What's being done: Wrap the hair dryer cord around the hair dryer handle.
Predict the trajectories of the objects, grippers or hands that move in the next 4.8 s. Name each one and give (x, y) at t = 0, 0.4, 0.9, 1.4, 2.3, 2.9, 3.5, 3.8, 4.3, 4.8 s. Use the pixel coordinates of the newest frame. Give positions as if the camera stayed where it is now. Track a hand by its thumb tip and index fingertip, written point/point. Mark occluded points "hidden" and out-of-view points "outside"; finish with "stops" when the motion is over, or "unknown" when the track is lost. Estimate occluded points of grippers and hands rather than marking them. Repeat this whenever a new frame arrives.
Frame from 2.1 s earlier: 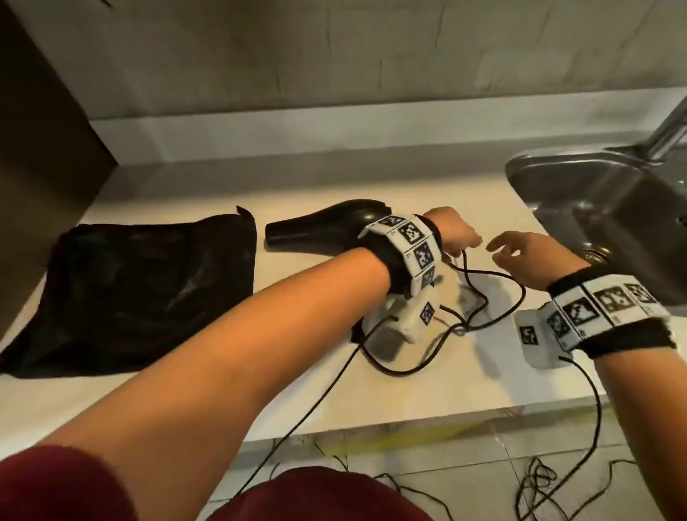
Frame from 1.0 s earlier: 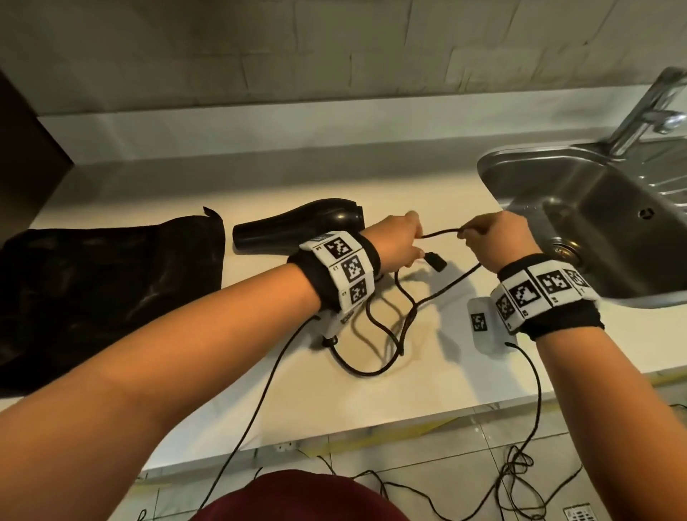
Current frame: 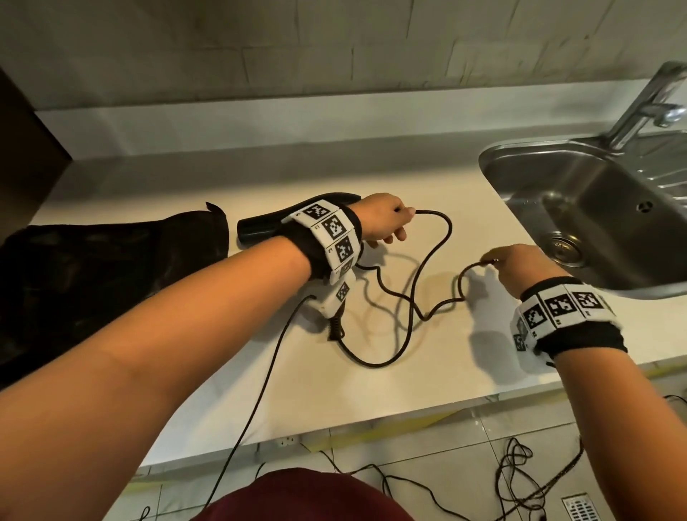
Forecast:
black hair dryer: (295, 213) (295, 213) (295, 213) (295, 213) (295, 213) (295, 213) (314, 226) (311, 222) (305, 209) (276, 194)
black power cord with plug: (419, 285) (432, 290) (397, 285) (460, 212) (452, 223) (450, 226) (386, 185) (348, 160) (340, 145) (340, 127)
left hand: (415, 208)/(410, 223) (441, 229)/(437, 221) (391, 196)/(404, 220) (407, 225)/(420, 223) (374, 341)/(393, 333) (374, 338)/(374, 344) (347, 130)/(365, 151) (308, 87)/(339, 82) (304, 61)/(315, 57) (303, 61)/(321, 103)
right hand: (507, 265)/(480, 261) (472, 237)/(464, 229) (419, 241)/(417, 232) (491, 221)/(488, 219) (438, 325)/(415, 329) (409, 311)/(417, 332) (395, 152)/(383, 172) (337, 175)/(343, 184) (335, 134)/(329, 142) (332, 70)/(323, 105)

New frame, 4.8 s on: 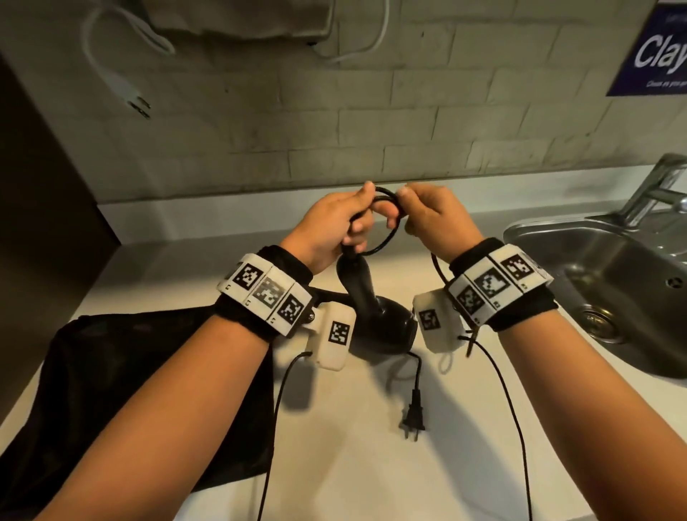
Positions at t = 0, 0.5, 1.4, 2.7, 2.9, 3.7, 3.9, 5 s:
black power cord with plug: (393, 228) (391, 228) (386, 242) (386, 217) (384, 216) (371, 213) (373, 213) (379, 227)
left hand: (373, 183)/(390, 218) (374, 180)/(373, 206) (377, 184)/(391, 176) (342, 170)/(361, 185) (334, 177)/(363, 176) (323, 179)/(343, 176) (334, 179)/(361, 177) (379, 188)/(387, 184)
right hand: (396, 188)/(390, 218) (402, 197)/(387, 204) (392, 242)/(378, 237) (395, 257)/(391, 265) (403, 261)/(395, 261) (423, 265)/(416, 303) (418, 282)/(411, 263) (403, 252)/(385, 241)

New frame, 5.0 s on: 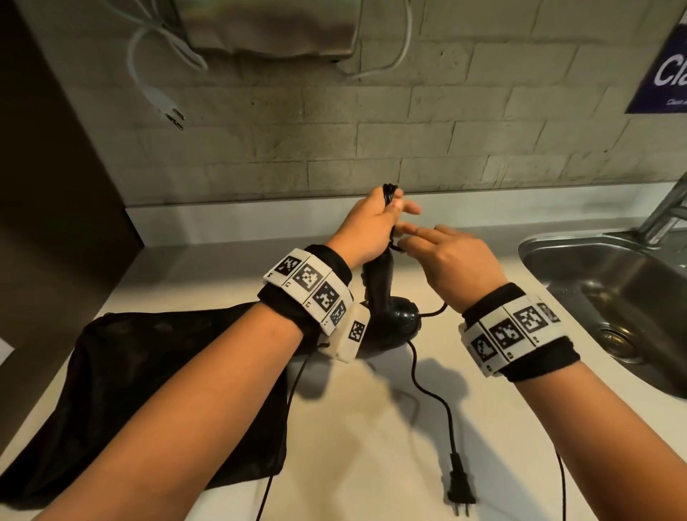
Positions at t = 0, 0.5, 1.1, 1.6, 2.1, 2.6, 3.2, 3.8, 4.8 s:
black power cord with plug: (395, 236) (410, 246) (389, 236) (395, 228) (385, 223) (393, 230) (390, 231) (388, 231) (402, 231)
left hand: (397, 199)/(406, 196) (400, 171)/(403, 230) (380, 187)/(387, 225) (384, 203)/(396, 198) (360, 200)/(376, 192) (366, 203)/(377, 195) (361, 203)/(373, 198) (360, 201)/(371, 197) (377, 201)/(385, 215)
right hand: (420, 262)/(402, 250) (404, 213)/(416, 214) (394, 218)/(385, 226) (405, 201)/(393, 214) (417, 211)/(403, 228) (443, 249)/(435, 242) (455, 373)/(474, 345) (459, 380)/(468, 385) (391, 236)/(391, 227)

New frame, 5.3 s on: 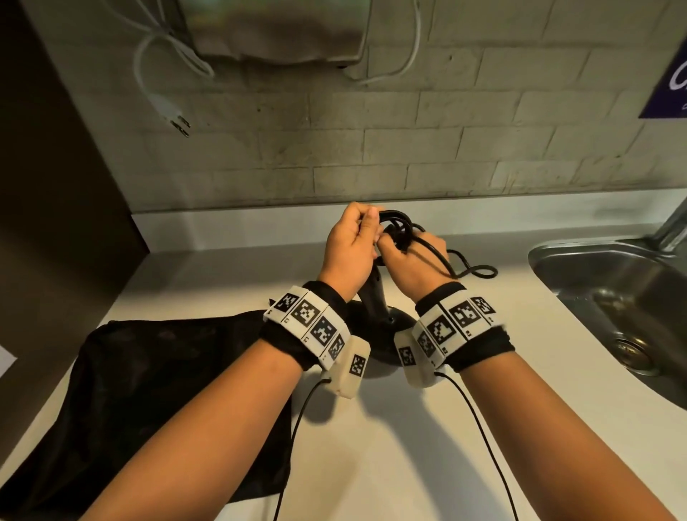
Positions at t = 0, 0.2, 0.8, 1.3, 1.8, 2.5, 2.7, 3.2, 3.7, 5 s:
black power cord with plug: (399, 231) (401, 226) (403, 230) (397, 225) (394, 226) (389, 224) (390, 226) (385, 229) (384, 221) (379, 237)
left hand: (371, 209)/(383, 220) (371, 209)/(382, 219) (369, 205)/(378, 220) (365, 201)/(377, 214) (364, 201)/(384, 200) (361, 200)/(378, 200) (367, 201)/(381, 199) (368, 202)/(385, 204) (360, 200)/(379, 203) (373, 205)/(381, 205)
right hand: (379, 231)/(383, 248) (385, 235)/(383, 220) (385, 253)/(396, 239) (449, 325)/(454, 324) (399, 265)/(391, 269) (411, 253)/(404, 231) (425, 194)/(406, 198) (390, 215)/(395, 213) (371, 245)/(363, 225) (382, 234)/(374, 249)

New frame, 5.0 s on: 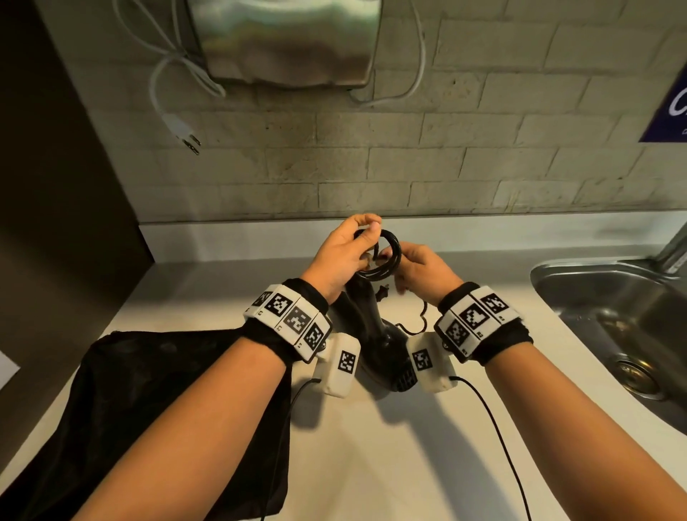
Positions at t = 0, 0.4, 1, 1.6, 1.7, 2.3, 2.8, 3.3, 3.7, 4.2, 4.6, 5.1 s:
black power cord with plug: (382, 256) (391, 261) (402, 253) (375, 253) (375, 254) (374, 256) (378, 252) (391, 247) (386, 244) (401, 246) (391, 250) (388, 252)
left hand: (376, 225)/(384, 226) (386, 228)/(404, 236) (392, 220)/(407, 232) (366, 225)/(373, 235) (366, 224)/(371, 234) (365, 217)/(368, 233) (371, 216)/(374, 233) (368, 214)/(376, 229) (366, 209)/(379, 229) (383, 215)/(391, 234) (372, 213)/(379, 235) (369, 210)/(368, 235)
right hand: (385, 253)/(377, 267) (415, 197)/(409, 207) (414, 204)/(408, 216) (385, 279)/(373, 281) (388, 278)/(376, 273) (502, 349)/(464, 339) (443, 367)/(441, 365) (423, 249)/(417, 238) (389, 243)/(392, 234) (382, 250)/(405, 227) (392, 273)/(388, 277) (419, 320)/(413, 311)

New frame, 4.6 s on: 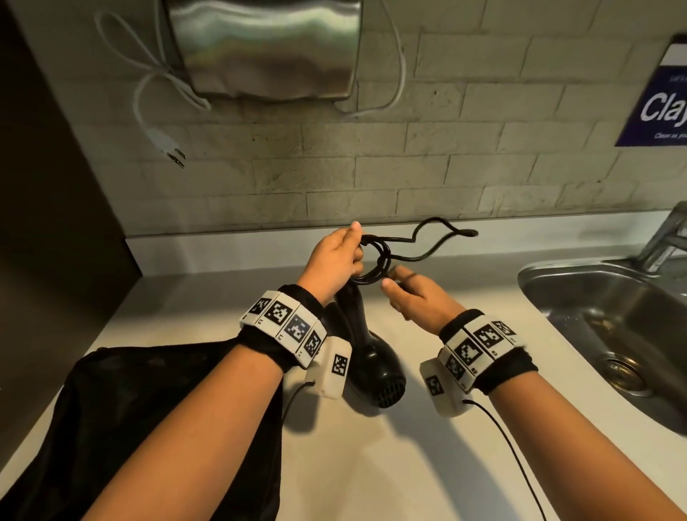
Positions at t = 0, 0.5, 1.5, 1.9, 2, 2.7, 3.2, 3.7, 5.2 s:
black power cord with plug: (378, 258) (375, 259) (362, 262) (363, 267) (367, 269) (388, 272) (376, 260) (365, 269) (374, 266)
left hand: (357, 221)/(365, 243) (354, 219)/(354, 243) (345, 221)/(349, 243) (356, 229)/(352, 248) (366, 236)/(363, 246) (388, 239)/(398, 249) (370, 223)/(374, 247) (364, 234)/(363, 249) (366, 224)/(375, 244)
right hand: (379, 281)/(376, 285) (408, 326)/(403, 317) (410, 318)/(407, 325) (384, 307)/(363, 277) (380, 296)/(352, 271) (401, 206)/(392, 211) (384, 255)/(378, 262) (414, 258)/(398, 251) (437, 239)/(434, 233)

